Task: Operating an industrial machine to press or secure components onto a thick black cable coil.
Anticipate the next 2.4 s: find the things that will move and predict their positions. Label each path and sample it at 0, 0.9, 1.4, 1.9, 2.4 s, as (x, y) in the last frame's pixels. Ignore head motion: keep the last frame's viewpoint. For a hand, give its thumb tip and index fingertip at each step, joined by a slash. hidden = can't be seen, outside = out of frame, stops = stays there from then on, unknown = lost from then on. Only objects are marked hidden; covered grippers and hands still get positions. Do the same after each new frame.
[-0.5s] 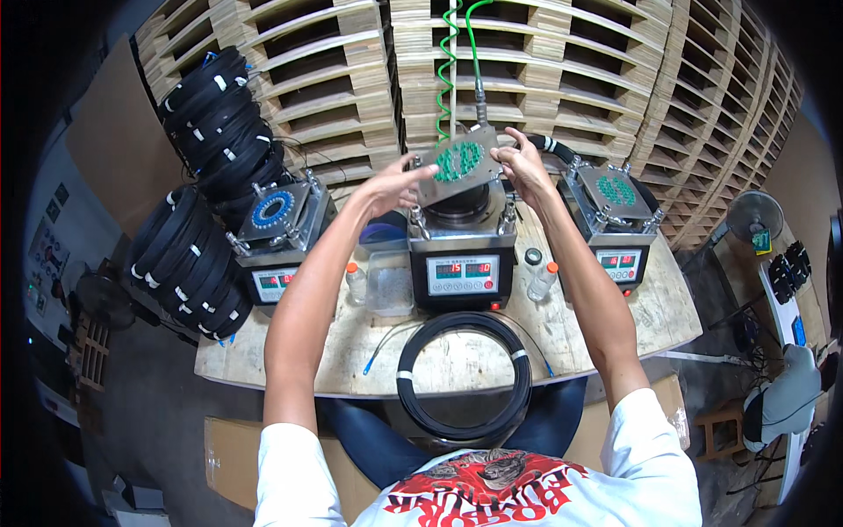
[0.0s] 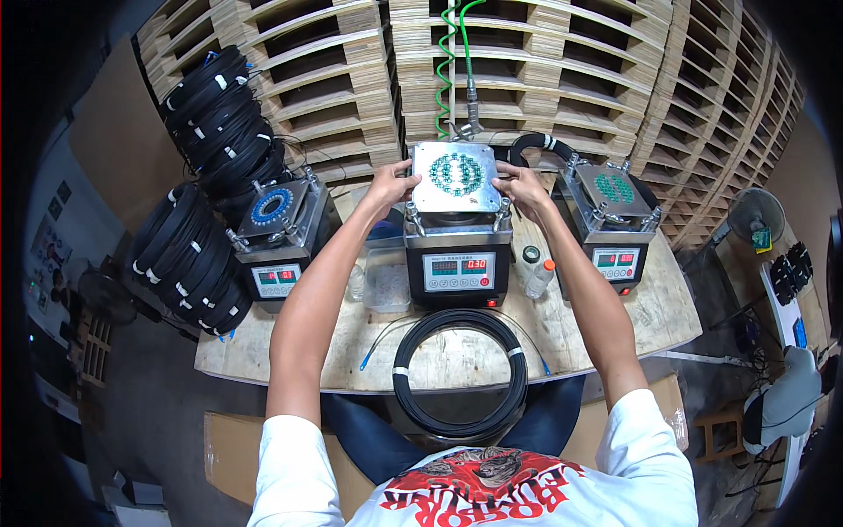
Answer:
left hand: (417, 178)/(407, 166) (407, 225)/(386, 196) (426, 212)/(393, 172) (436, 157)/(420, 149) (419, 168)/(416, 165)
right hand: (485, 182)/(485, 167) (500, 215)/(503, 190) (477, 206)/(494, 177) (467, 159)/(471, 149) (465, 162)/(465, 157)

